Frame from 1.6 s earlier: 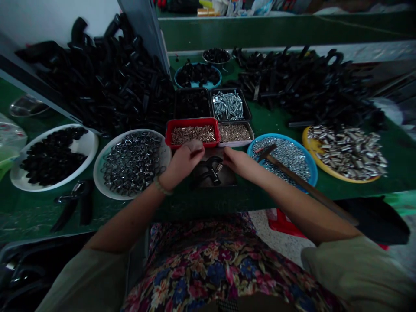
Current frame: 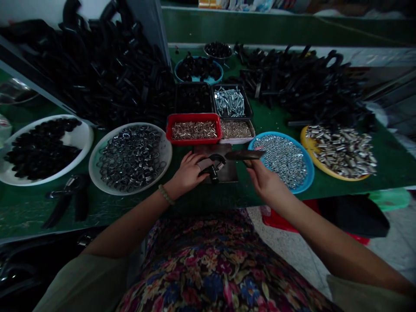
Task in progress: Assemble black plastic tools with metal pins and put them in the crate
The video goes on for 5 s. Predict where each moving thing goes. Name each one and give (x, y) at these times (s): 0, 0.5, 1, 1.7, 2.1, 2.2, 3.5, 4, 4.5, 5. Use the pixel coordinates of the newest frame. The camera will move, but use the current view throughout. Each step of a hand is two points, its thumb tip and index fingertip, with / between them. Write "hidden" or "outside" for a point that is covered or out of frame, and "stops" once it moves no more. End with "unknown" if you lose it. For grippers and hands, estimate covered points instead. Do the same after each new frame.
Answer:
wooden-handled hammer: (257, 173) (239, 170) (242, 172) (284, 178) (303, 181) stops
black two-handled plastic tool: (213, 168) (212, 167) (212, 167) (218, 159) (217, 165) stops
left hand: (207, 173)/(212, 162) (207, 173)/(209, 153) (206, 173)/(202, 144) (215, 164)/(220, 158) (212, 175)/(213, 167) (213, 177)/(213, 169) (231, 130)/(228, 131) (236, 120)/(234, 123) (236, 122)/(236, 125) (235, 121)/(236, 121)
right hand: (246, 171)/(240, 162) (232, 167)/(228, 160) (234, 168)/(227, 160) (275, 156)/(273, 149) (257, 145)/(256, 141) (251, 149)/(249, 147) (252, 152)/(255, 145) (241, 128)/(240, 127) (245, 126)/(242, 125) (224, 150)/(222, 151)

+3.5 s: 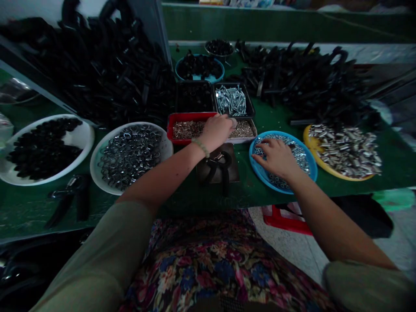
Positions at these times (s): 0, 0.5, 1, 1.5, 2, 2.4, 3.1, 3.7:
left hand: (232, 130)/(229, 131) (237, 120)/(235, 123) (237, 122)/(237, 125) (236, 121)/(237, 121) (238, 122)/(239, 123) (237, 119)/(239, 121) (218, 162)/(217, 160) (217, 165)/(218, 163)
right hand: (253, 152)/(256, 145) (242, 128)/(241, 127) (246, 126)/(243, 125) (225, 151)/(223, 151) (225, 156)/(219, 154) (254, 152)/(251, 145) (263, 168)/(258, 165) (290, 176)/(294, 167)

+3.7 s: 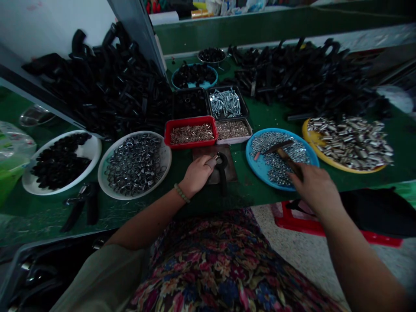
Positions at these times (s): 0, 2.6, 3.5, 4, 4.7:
wooden-handled hammer: (300, 173) (259, 185) (277, 180) (287, 176) (287, 176)
black two-handled plastic tool: (218, 166) (220, 166) (209, 169) (209, 169) (222, 164)
left hand: (213, 167)/(215, 164) (218, 166)/(218, 165) (171, 171)/(176, 162) (81, 133)/(80, 142) (195, 162)/(194, 154)
right hand: (288, 172)/(292, 163) (255, 183)/(251, 171) unknown

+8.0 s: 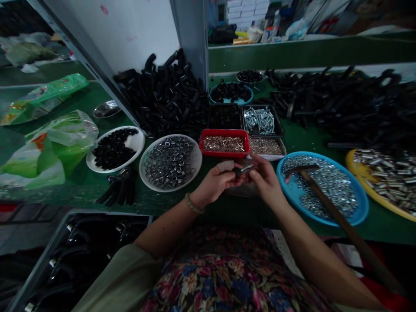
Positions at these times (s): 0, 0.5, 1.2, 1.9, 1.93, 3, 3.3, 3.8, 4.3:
silver threaded bolt: (248, 167) hidden hidden (339, 194) (339, 194) (265, 183) (263, 179) (261, 173) (254, 181)
small black plastic knob: (238, 172) (236, 182) (283, 198) (342, 208) (341, 209) (270, 190) (266, 189) (270, 181) hidden
left hand: (241, 173)/(243, 168) (202, 166)/(203, 162) (283, 190)/(284, 174) (309, 185)/(316, 185) (309, 184)/(315, 184) (261, 173)/(271, 162) (263, 167)/(275, 161) (195, 128)/(199, 120) (244, 182)/(240, 156)
right hand: (248, 172)/(245, 164) (236, 183)/(234, 178) (292, 203)/(284, 191) (347, 213)/(346, 204) (343, 213)/(342, 204) (274, 190)/(269, 183) (269, 188)/(265, 182) (273, 183)/(269, 177) (269, 197)/(252, 186)

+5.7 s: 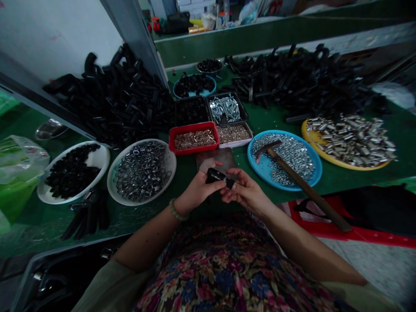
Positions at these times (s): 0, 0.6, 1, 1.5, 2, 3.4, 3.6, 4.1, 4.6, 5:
wooden-handled hammer: (300, 181) (300, 181) (300, 181) (300, 181) (295, 175) (308, 177) stops
black plastic lever handle: (215, 175) (203, 168) (214, 171) (216, 167) (216, 168) (212, 154) (213, 156) (210, 164) stops
shiny metal sleeve: hidden hidden hidden hidden hidden hidden (343, 122) (244, 157) (229, 159) (224, 157)
left hand: (226, 182)/(221, 166) (214, 176)/(207, 148) (216, 175)/(220, 163) (217, 175)/(212, 156) (216, 175)/(212, 155) (225, 152)/(213, 142) (223, 156)/(209, 145) (212, 155)/(205, 150) (217, 167)/(207, 150) unknown
right hand: (231, 184)/(229, 174) (205, 146)/(207, 146) (203, 135)/(200, 133) (220, 158)/(221, 159) (261, 156)/(267, 144) (329, 135)/(325, 133) (327, 125)/(328, 121) (243, 161)/(248, 156) (226, 163)/(228, 156) (226, 160)/(227, 154)

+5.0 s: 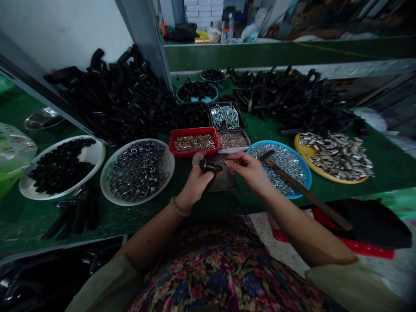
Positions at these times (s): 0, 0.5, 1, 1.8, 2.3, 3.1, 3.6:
black plastic lever handle: (209, 167) (211, 168) (223, 166) (216, 174) (217, 177) (208, 181) (211, 184)
shiny metal sleeve: (225, 162) (222, 165) (227, 155) (213, 160) (215, 164) (210, 167) (215, 174)
black hooked plastic handle: hidden hidden hidden hidden (310, 136) (244, 171) (237, 194)
right hand: (227, 164)/(228, 159) (221, 167)/(221, 163) (243, 137)/(236, 134) (317, 126)/(323, 125) (311, 132)/(310, 122) (232, 177)/(240, 160) (228, 168)/(230, 182)

